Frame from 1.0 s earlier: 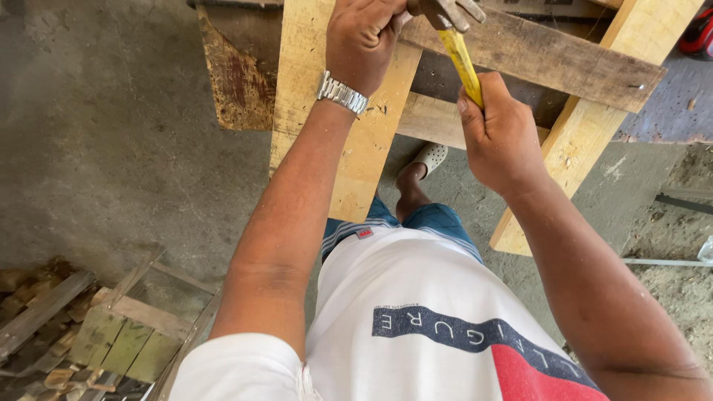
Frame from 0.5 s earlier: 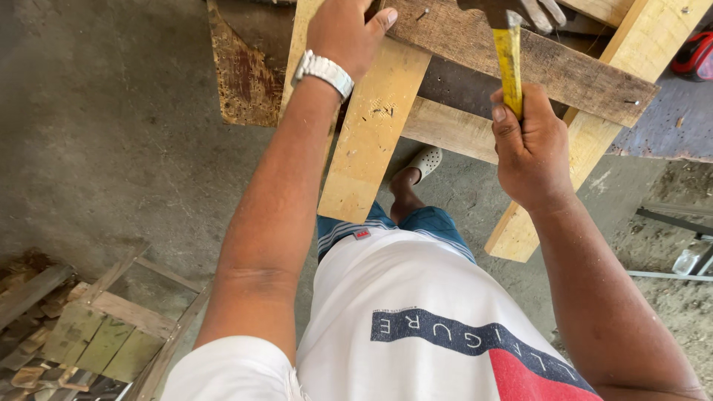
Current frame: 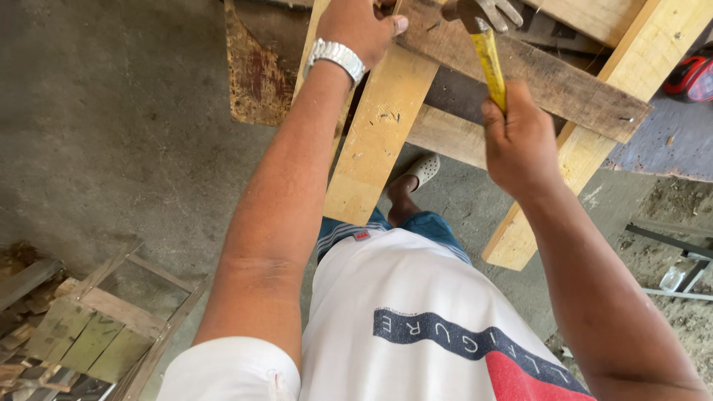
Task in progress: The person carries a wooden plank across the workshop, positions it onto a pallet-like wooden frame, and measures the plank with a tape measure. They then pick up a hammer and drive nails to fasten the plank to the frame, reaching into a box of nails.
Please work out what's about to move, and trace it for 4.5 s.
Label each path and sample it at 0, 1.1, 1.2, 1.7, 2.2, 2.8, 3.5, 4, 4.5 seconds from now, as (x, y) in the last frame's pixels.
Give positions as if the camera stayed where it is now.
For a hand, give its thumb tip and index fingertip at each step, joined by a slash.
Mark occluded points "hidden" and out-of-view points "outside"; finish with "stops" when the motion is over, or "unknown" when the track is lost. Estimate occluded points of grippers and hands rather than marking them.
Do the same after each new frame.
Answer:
claw hammer with yellow handle: (489, 62) (479, 78) (515, 70) (488, 72) (594, 146) (619, 149) (626, 133) (611, 128) (615, 128)
left hand: (403, 19)/(385, 12) (404, 20)/(389, 8) (405, 17)/(391, 3) (411, 7)/outside (386, 131)/(373, 99) (369, 306)/(363, 299) (395, 309)/(392, 307) (480, 305)/(472, 301) (473, 317)/(462, 311)
right hand: (497, 99)/(502, 106) (487, 106)/(491, 113) (489, 103)/(495, 110) (488, 114)/(494, 113) (580, 171)/(583, 177) (611, 160)/(631, 141) (632, 147)/(640, 108) (624, 144)/(626, 115) (624, 144)/(627, 110)

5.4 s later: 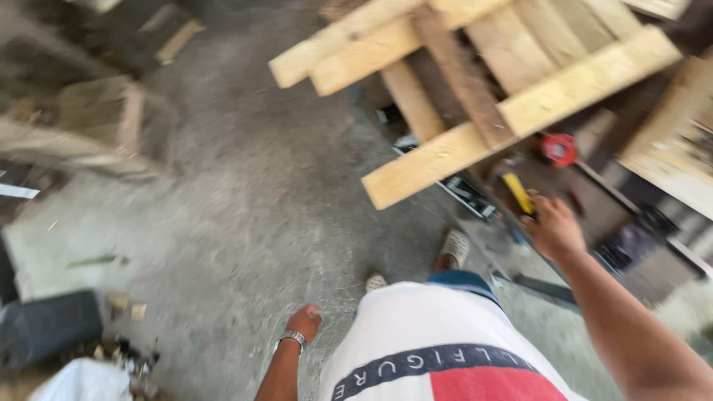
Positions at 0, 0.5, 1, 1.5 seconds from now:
left hand: (323, 311)/(320, 305) (412, 204)/(395, 164) (408, 205)/(392, 160) (403, 210)/(387, 167)
right hand: (522, 219)/(535, 196) (525, 224)/(532, 205) (525, 227)/(530, 207) (564, 205)/(565, 195)

